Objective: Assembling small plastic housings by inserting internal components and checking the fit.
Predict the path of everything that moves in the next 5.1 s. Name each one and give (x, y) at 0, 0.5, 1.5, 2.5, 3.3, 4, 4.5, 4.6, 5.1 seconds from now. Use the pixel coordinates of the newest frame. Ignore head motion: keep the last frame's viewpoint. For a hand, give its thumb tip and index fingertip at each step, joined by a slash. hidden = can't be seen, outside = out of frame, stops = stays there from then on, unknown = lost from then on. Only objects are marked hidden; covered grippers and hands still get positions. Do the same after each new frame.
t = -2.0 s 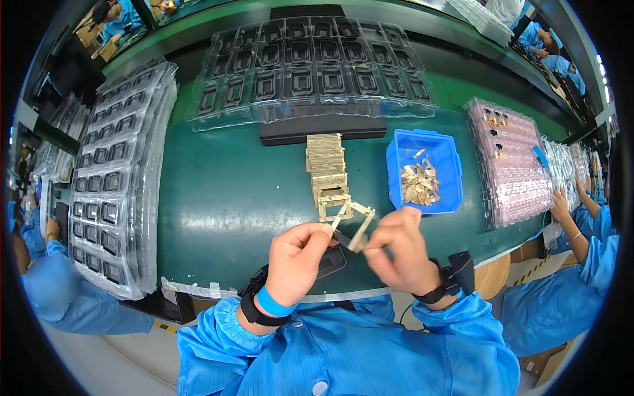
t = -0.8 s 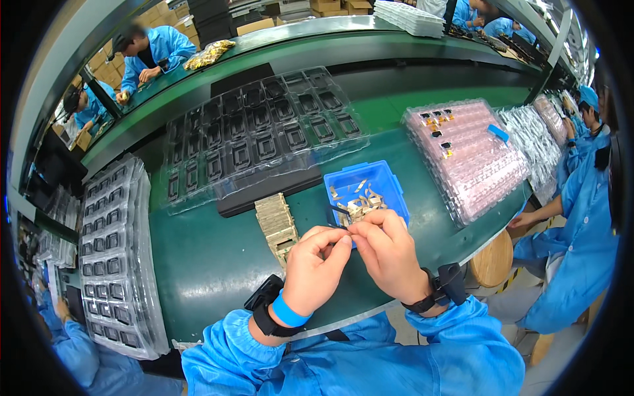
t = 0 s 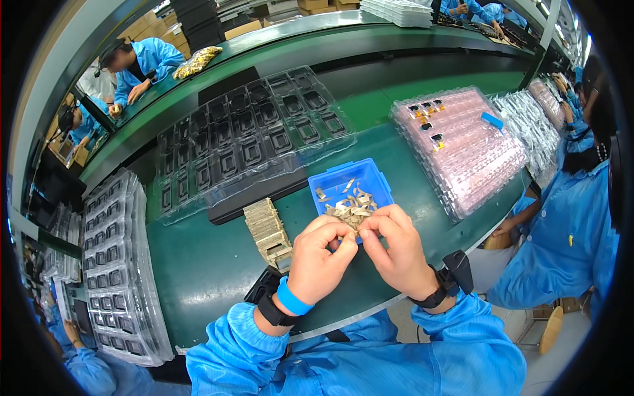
black adhesive frame with tan backing: (356, 234) (356, 231) (353, 237) (370, 236) (349, 218) (284, 287) (279, 288) (292, 284) (299, 305)
left hand: (351, 236)/(352, 236) (354, 237)/(353, 235) (349, 238)/(350, 238) (340, 235)/(340, 232) (331, 219)/(333, 226) (272, 294)/(271, 293) (270, 302)/(262, 290) (285, 318)/(261, 292) (297, 327)/(274, 310)
right hand: (362, 235)/(363, 228) (364, 234)/(363, 229) (361, 237)/(358, 231) (379, 224)/(378, 222) (357, 243)/(353, 236) (296, 284)/(297, 276) (293, 285)/(297, 283) (302, 278)/(305, 276) (311, 299)/(314, 298)

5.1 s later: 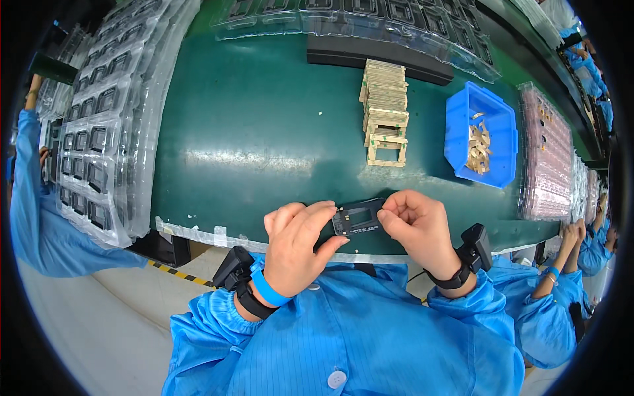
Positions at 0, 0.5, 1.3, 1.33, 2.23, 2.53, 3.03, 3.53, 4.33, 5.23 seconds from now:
left hand: (341, 241)/(333, 210) (340, 242)/(337, 230) (340, 242)/(341, 229) (341, 242)/(341, 229) (340, 241)/(341, 217) (340, 241)/(343, 215) (348, 243)/(335, 206) (347, 196)/(354, 181) (355, 197)/(357, 186) (329, 237)/(343, 225)
right hand: (380, 214)/(383, 214) (378, 213)/(382, 211) (379, 212)/(383, 211) (378, 212)/(383, 211) (377, 212)/(382, 208) (377, 212)/(382, 208) (393, 201)/(392, 192) (378, 207)/(379, 192) (374, 201)/(377, 196) (380, 218)/(378, 209)

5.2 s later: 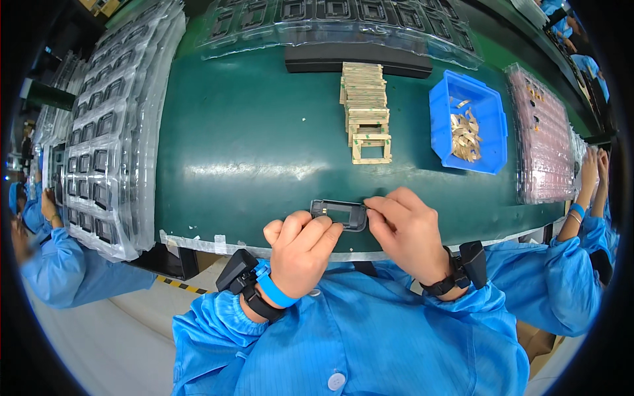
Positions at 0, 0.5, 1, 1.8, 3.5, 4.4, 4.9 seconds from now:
black plastic housing: (339, 215) (338, 215) (338, 216) (338, 216) (343, 213) (341, 212) (353, 214)
left hand: (324, 239)/(336, 226) (333, 241)/(339, 229) (333, 247)/(343, 228) (326, 237)/(337, 229) (333, 218)/(325, 214) (337, 233)/(327, 210) (350, 241)/(339, 219)
right hand: (372, 216)/(369, 207) (366, 220)/(355, 207) (334, 215)/(330, 208) (461, 147)/(458, 145) (360, 218)/(371, 219) (348, 209)/(350, 202) (359, 202)/(369, 198)

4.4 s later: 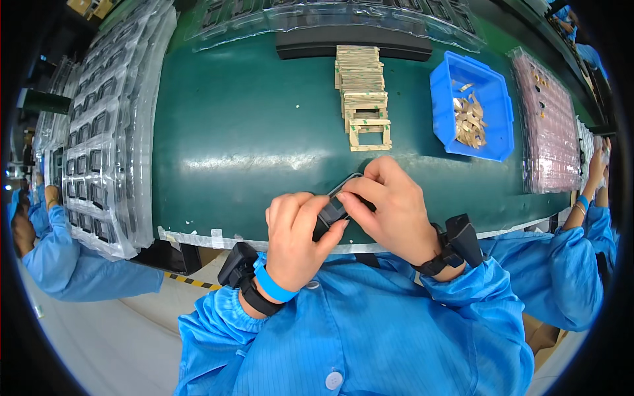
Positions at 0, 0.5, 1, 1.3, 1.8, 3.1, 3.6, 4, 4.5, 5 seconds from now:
black plastic housing: (341, 201) (354, 203) (352, 205) (347, 207) (343, 201) (347, 198) (397, 36) outside hidden hidden
left hand: (337, 223)/(326, 200) (351, 231)/(339, 209) (352, 233)/(340, 211) (350, 231)/(339, 206) (327, 222)/(316, 180) (329, 187)/(328, 184) (316, 192)/(317, 182) (329, 192)/(327, 187) (337, 193)/(333, 189) (340, 187)/(338, 183)
right hand: (348, 199)/(350, 191) (360, 191)/(370, 187) (366, 189)/(371, 185) (361, 200)/(367, 198) (488, 117)/(489, 111) (365, 191)/(369, 189) (440, 47)/(445, 47) outside outside outside

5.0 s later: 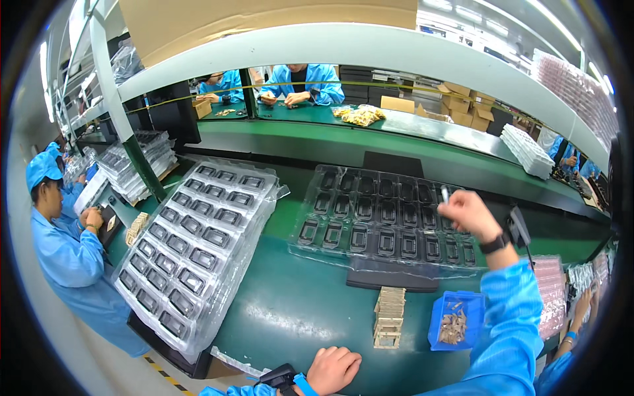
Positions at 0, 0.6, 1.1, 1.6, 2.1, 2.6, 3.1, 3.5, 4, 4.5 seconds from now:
black plastic housing: (445, 197) (356, 360) (355, 367) (357, 369) stops
black adhesive frame with tan backing: hidden (386, 336) (384, 337) (384, 338) (382, 343) (381, 347) (375, 346) (373, 345) (389, 352) (410, 349)
left hand: (359, 362)/(358, 360) (347, 357)/(351, 350) (351, 363)/(355, 358) (355, 360)/(357, 350) (366, 351)/(366, 350) (363, 356)/(362, 355) (353, 352)/(355, 356) (352, 347)/(357, 350) (369, 353)/(372, 357) (380, 355)/(383, 353)
right hand: (440, 208)/(446, 212) (367, 362)/(368, 357) (383, 344)/(386, 342) (388, 344)/(389, 340) (378, 356)/(383, 350) (372, 360)/(376, 355) (363, 361)/(371, 360) (447, 332)/(450, 331) (441, 335)/(438, 330) (416, 351)/(416, 349)

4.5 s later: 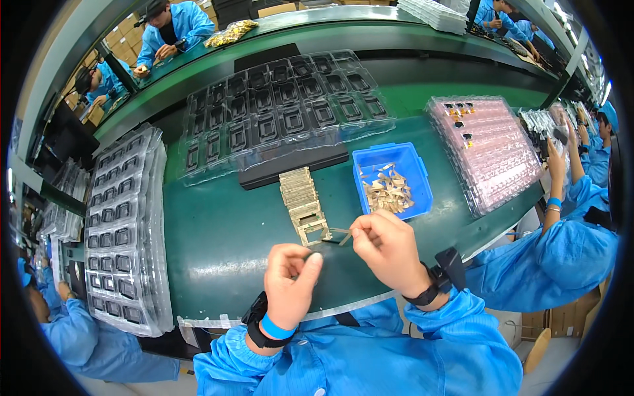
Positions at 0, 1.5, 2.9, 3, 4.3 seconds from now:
black adhesive frame with tan backing: (338, 237) (412, 211) (336, 247) (335, 254) (304, 279)
left hand: (312, 255)/(317, 251) (377, 203)/(373, 205) (313, 244)/(312, 250) (310, 248)/(308, 254) (299, 303)/(274, 277)
right hand: (351, 236)/(350, 235) (434, 214)/(437, 211) (348, 256)/(355, 244) (349, 252)/(357, 240) (320, 273)/(323, 273)

